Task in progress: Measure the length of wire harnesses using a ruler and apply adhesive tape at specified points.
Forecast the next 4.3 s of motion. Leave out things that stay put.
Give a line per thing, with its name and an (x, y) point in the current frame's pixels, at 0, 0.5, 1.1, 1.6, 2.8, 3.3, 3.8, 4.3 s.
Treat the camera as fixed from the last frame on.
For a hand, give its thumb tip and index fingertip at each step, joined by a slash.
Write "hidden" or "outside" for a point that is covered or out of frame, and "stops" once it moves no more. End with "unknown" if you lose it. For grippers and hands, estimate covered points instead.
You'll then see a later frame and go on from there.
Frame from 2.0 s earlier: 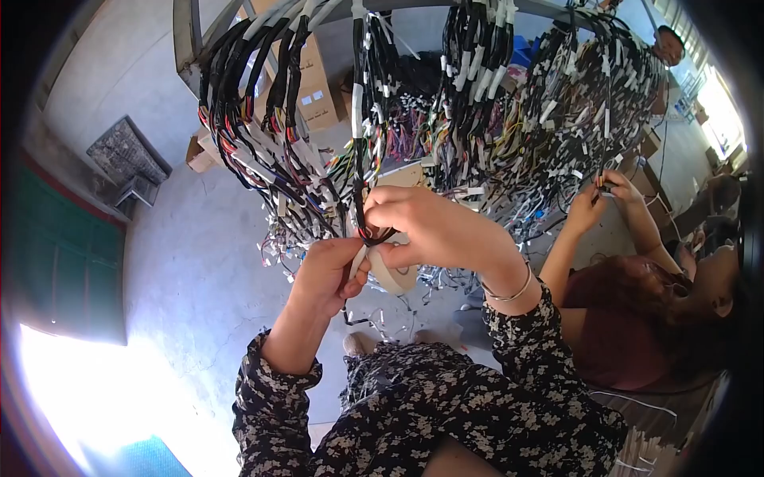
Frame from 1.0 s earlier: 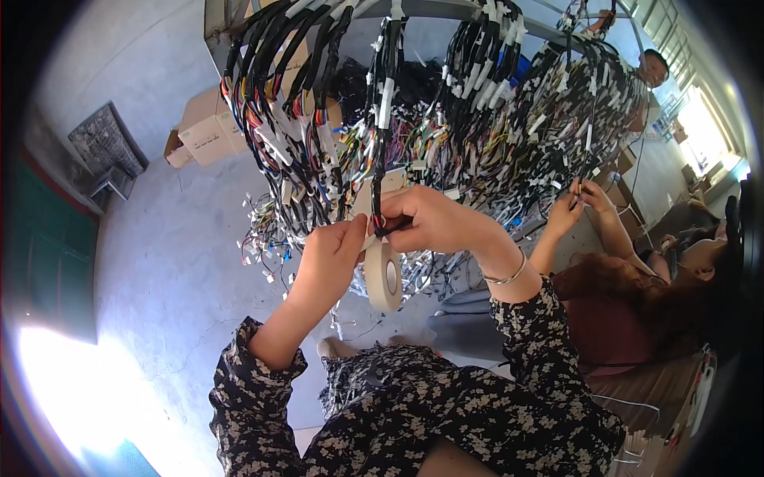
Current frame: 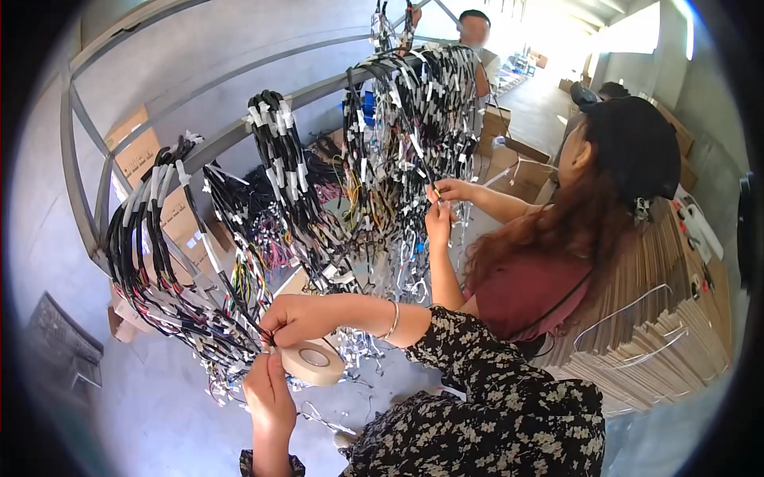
white tape roll: (313, 361) (334, 353) (306, 374) (236, 339) (310, 355) (308, 341) (292, 379) hidden
black and white wire harness: (253, 324) (273, 322) (268, 327) (257, 319) (278, 327) (278, 335) stops
left hand: (272, 356)/(279, 370) (292, 363)/(288, 369) (290, 365)/(277, 362) (272, 349)/(268, 355) (273, 337)/(287, 378) (272, 344)/(278, 392) (273, 347)/(280, 387) (285, 353)/(296, 359)
right hand: (282, 343)/(277, 348) (293, 340)/(286, 351) (283, 349)/(285, 360) (278, 351)/(281, 359) (335, 353)/(353, 336) (305, 376)/(323, 322) (280, 380)/(287, 379) (280, 359)/(305, 357)

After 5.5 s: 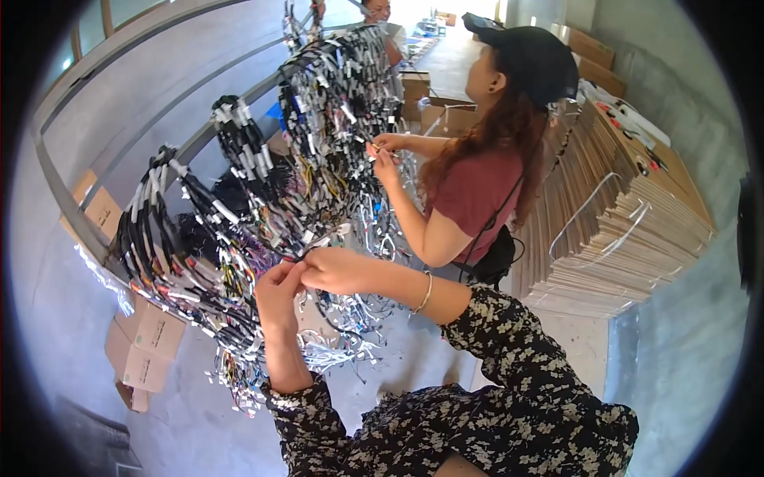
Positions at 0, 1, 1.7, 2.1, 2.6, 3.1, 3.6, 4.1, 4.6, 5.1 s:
white tape roll: hidden hidden hidden (376, 342) (358, 300) (360, 300) (365, 370) (395, 358) (520, 340) (661, 180)
black and white wire harness: (292, 259) (292, 263) (285, 266) (287, 272) (268, 301) (273, 297) (280, 297) (275, 297) (286, 294) hidden
left hand: (300, 263)/(303, 267) (291, 269)/(295, 273) (279, 271)/(285, 277) (280, 272)/(295, 293) (262, 302)/(276, 331) (283, 309)/(276, 300) (286, 312)/(281, 289) (304, 322)/(274, 286) (288, 287)/(273, 295) (244, 293)/(220, 293)
right hand: (303, 275)/(317, 279) (310, 286)/(316, 280) (331, 325)/(336, 320) (361, 323)/(352, 331) (360, 302)/(349, 301) (361, 303)/(345, 296) (368, 375)/(344, 363) (407, 345)/(357, 342) (504, 329)/(483, 325) (652, 181)/(662, 178)

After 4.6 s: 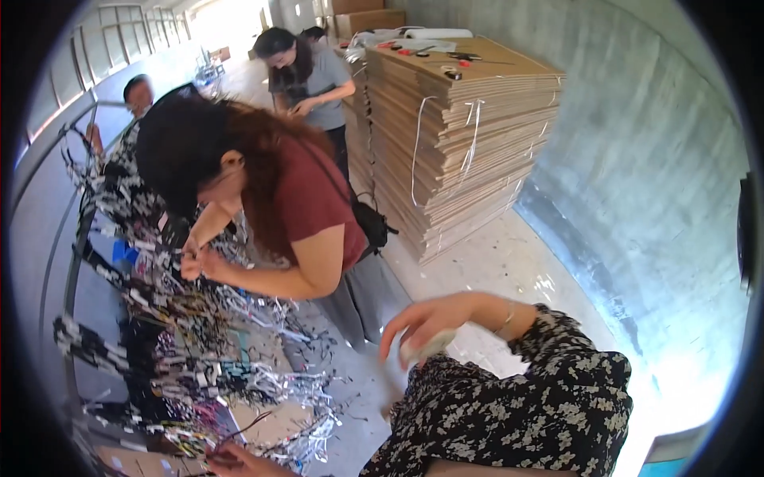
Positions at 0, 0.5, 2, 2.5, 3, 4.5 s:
white tape roll: (432, 345) (479, 73) (475, 70) (475, 70) (475, 70) hidden
black and white wire harness: (223, 445) hidden hidden hidden hidden (219, 467)
steel ruler: hidden (488, 60) (488, 60) (483, 59) (529, 76) (220, 466)
left hand: (218, 441)/(217, 452) (201, 464)/(190, 476) outside (191, 342)/(175, 350) (199, 431)/(190, 438) (229, 466)/(218, 465)
right hand: (407, 350)/(386, 356) (470, 80)/(479, 70) (506, 84)/(502, 79) (499, 87)/(497, 87) (512, 100)/(509, 94) (306, 443)/(330, 438)

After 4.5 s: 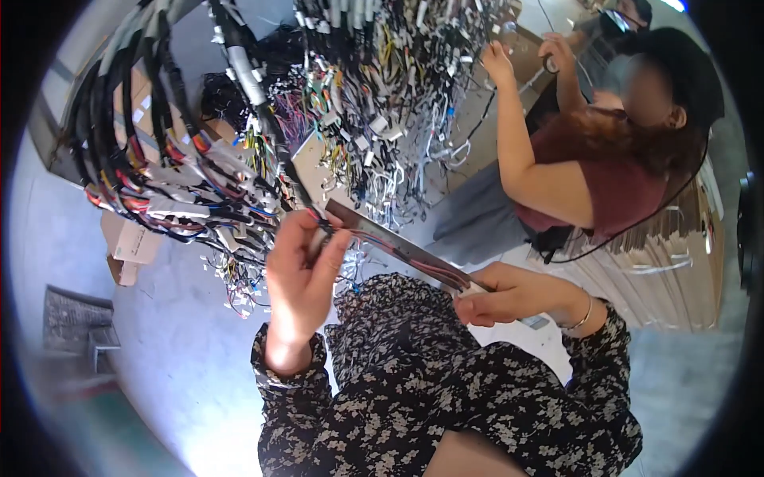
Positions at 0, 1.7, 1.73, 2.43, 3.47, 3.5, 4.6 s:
black and white wire harness: (325, 224) (334, 222) (333, 223) (330, 227) (349, 179) (349, 179) (500, 359)
steel ruler: (418, 256) (447, 255) (447, 255) (435, 267) (445, 245) (443, 243) (536, 365)
left hand: (342, 237)/(328, 222) (330, 225)/(324, 191) (330, 225)/(324, 191) (329, 235)/(333, 216) (350, 245)/(373, 217) (354, 242)/(373, 216) (506, 366)/(510, 355)
right hand: (462, 307)/(475, 322) (487, 316)/(451, 302) (487, 316)/(451, 303) (493, 320)/(459, 315) (461, 287)/(439, 274) (460, 286)/(438, 273) (519, 386)/(515, 386)

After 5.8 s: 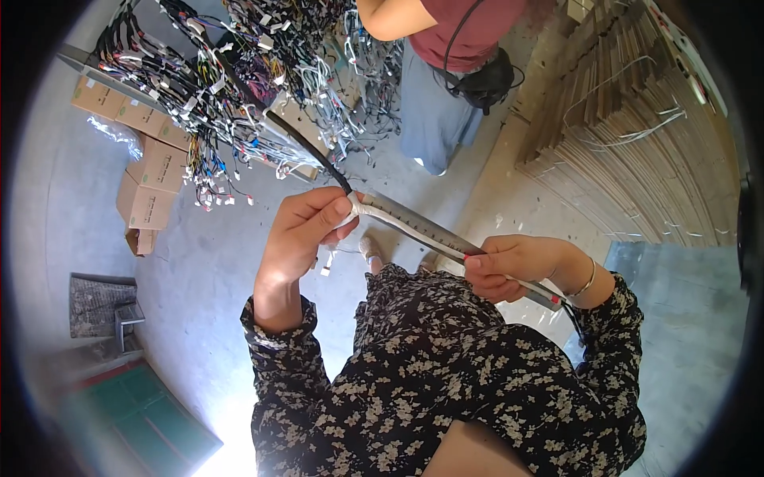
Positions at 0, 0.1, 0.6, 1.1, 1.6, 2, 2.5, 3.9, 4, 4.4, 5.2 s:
black and white wire harness: (353, 203) (354, 202) (351, 202) (358, 196) (321, 196) (310, 189) (318, 185) (313, 191) (314, 192) (310, 197) (300, 204)
steel ruler: (448, 241) (447, 241) (444, 252) (448, 254) (431, 249) (416, 246) (419, 245) (421, 251) (421, 251) (421, 253) (420, 261)
left hand: (340, 197)/(362, 207) (340, 195)/(364, 205) (358, 203)/(359, 220) (362, 194)/(353, 220) (282, 176)/(281, 187) (251, 167)/(256, 172) (250, 159)/(243, 182) (244, 169)/(239, 184) (245, 170)/(238, 186) (242, 176)/(241, 188) (238, 186)/(247, 188)
right hand: (466, 256)/(507, 276) (470, 256)/(511, 277) (472, 271)/(515, 290) (464, 286)/(501, 291) (489, 292)/(473, 309) (506, 299)/(481, 307) (514, 301)/(490, 309) (510, 289)/(484, 303) (509, 290)/(485, 302) (502, 299)/(482, 304) (487, 301)/(482, 310)

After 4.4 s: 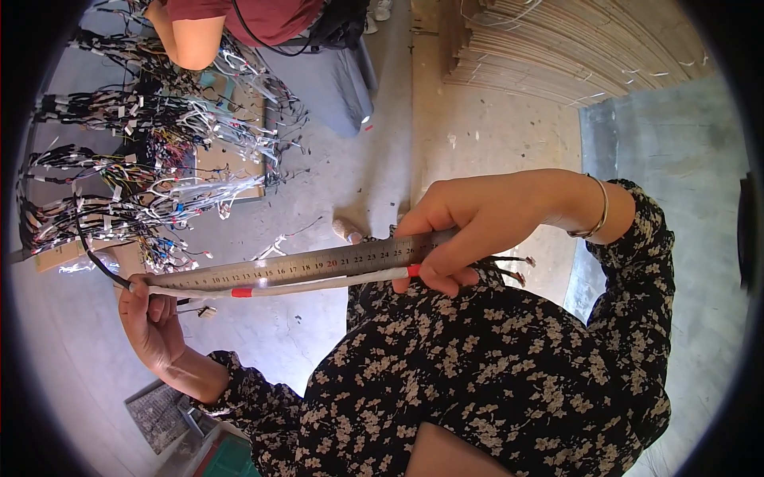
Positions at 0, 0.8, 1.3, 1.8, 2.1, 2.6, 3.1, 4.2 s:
black and white wire harness: (158, 290) (158, 299) (176, 274) (234, 169) (237, 170) (301, 184) (283, 126) (249, 40)
steel ruler: (306, 266) (310, 276) (309, 257) (323, 170) (327, 175) (484, 97) hidden hidden
left hand: (135, 284)/(142, 292) (138, 294)/(146, 289) (153, 272)/(161, 265) (373, 226)/(385, 207) (378, 229)/(387, 209) (363, 196)/(366, 183) (355, 113)/(351, 102) (360, 16)/(353, 3)
right hand: (426, 278)/(409, 290) (408, 289)/(412, 297) (402, 270)/(407, 284) (399, 215)/(398, 230) (405, 217)/(403, 233) (538, 148)/(532, 138) outside outside

